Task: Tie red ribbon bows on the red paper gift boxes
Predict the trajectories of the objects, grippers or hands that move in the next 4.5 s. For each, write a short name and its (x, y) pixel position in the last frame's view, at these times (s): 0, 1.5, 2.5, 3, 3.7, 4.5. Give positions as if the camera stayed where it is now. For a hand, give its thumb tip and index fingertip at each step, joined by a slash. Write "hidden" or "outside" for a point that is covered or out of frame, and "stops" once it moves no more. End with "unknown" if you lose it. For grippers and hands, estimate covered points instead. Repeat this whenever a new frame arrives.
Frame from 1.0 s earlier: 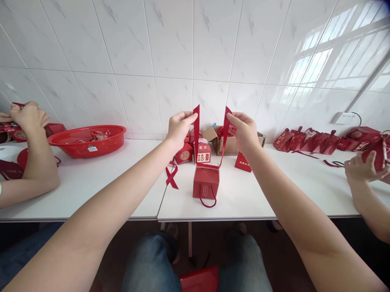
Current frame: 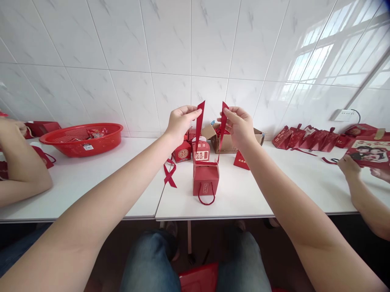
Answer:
red satin ribbon: (210, 142) (217, 134) (207, 137) (207, 135) (208, 137) (208, 157)
left hand: (203, 111)/(200, 113) (213, 129)/(210, 130) (211, 133)/(210, 131) (203, 129)/(205, 130) (191, 131)/(191, 133) (170, 152)/(169, 153)
right hand: (225, 109)/(228, 113) (214, 121)/(214, 122) (211, 129)/(207, 130) (214, 126)/(213, 125) (223, 129)/(223, 132) (243, 153)/(243, 155)

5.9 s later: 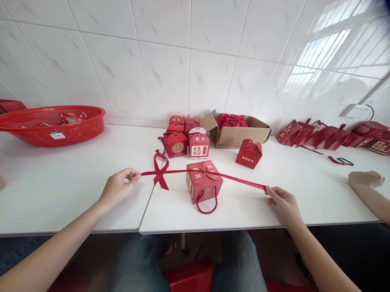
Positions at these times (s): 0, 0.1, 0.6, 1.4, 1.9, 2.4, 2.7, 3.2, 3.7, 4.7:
red gift box with rope handle: (204, 182) (204, 182) (204, 182) (207, 191) (205, 190) (208, 189) stops
red satin ribbon: (205, 171) (205, 172) (204, 172) (207, 177) (205, 179) (212, 181) (215, 176) (215, 170) (213, 171) (211, 169)
left hand: (139, 176)/(139, 179) (140, 176)/(139, 178) (137, 171)/(137, 173) (129, 163)/(126, 163) (150, 171)/(153, 164) (208, 186)/(207, 175) (210, 188)/(208, 176) (212, 166)/(210, 165) (208, 175)/(210, 165) (209, 161)/(212, 167)
right hand: (266, 187)/(267, 195) (267, 187)/(268, 195) (272, 188)/(271, 195) (291, 186)/(290, 192) (264, 182)/(260, 181) (226, 184)/(234, 196) (232, 171)/(230, 174) (220, 173)/(212, 166) (211, 172)/(208, 175) (211, 174)/(212, 177)

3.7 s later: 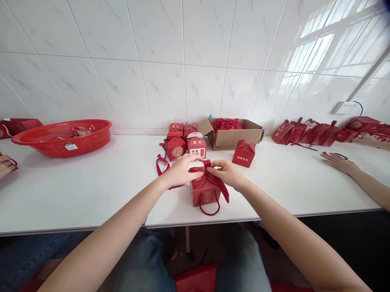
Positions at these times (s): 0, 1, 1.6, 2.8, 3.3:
left hand: (203, 172)/(205, 163) (203, 159)/(206, 165) (199, 152)/(196, 155) (205, 173)/(201, 171) (205, 170)/(202, 169)

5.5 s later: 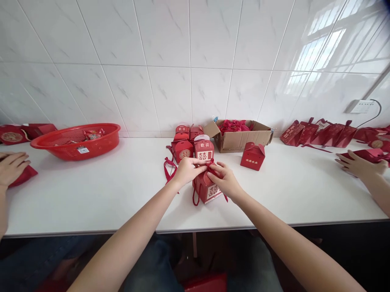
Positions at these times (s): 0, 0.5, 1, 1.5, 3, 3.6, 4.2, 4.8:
red gift box with rope handle: (208, 185) (206, 176) (207, 175) (207, 178) (205, 178) (208, 183) stops
red satin ribbon: (208, 168) (207, 162) (209, 163) (206, 166) (206, 169) (209, 175) stops
left hand: (207, 167)/(209, 163) (206, 159)/(206, 157) (206, 161)/(206, 165) (203, 162)/(202, 167) (202, 167)/(204, 166) (205, 175)/(206, 174) (207, 173)/(205, 175) (209, 176)/(207, 176)
right hand: (208, 173)/(207, 166) (208, 163)/(203, 162) (209, 166)/(205, 165) (219, 159)/(217, 157) (214, 162)/(215, 167) (213, 164)/(216, 171) stops

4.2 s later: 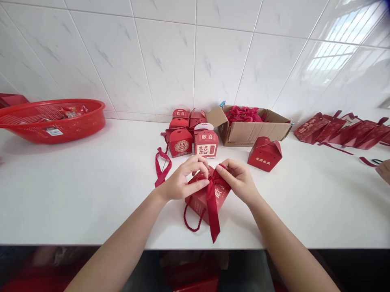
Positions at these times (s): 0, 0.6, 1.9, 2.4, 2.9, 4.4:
left hand: (208, 181)/(205, 182) (210, 185)/(207, 184) (209, 185)/(210, 187) (210, 177)/(204, 179) (207, 168)/(206, 168) (202, 166)/(204, 166)

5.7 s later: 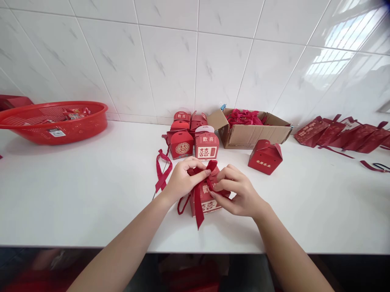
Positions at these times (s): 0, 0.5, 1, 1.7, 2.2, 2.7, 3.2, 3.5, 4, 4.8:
left hand: (210, 171)/(208, 174) (209, 169)/(210, 175) (213, 172)/(209, 173) (197, 171)/(204, 166) (203, 170)/(207, 164) (201, 168)/(201, 165) (200, 167)/(200, 166) (198, 167)/(196, 168) (198, 166)/(194, 167) (194, 168)/(193, 167)
right hand: (215, 192)/(218, 195) (227, 190)/(212, 186) (202, 212)/(193, 196) (225, 173)/(220, 159) (224, 171)/(219, 164) (224, 176)/(220, 171) (223, 181)/(205, 177) (222, 182)/(205, 177) (224, 183)/(207, 174) (229, 173)/(231, 170)

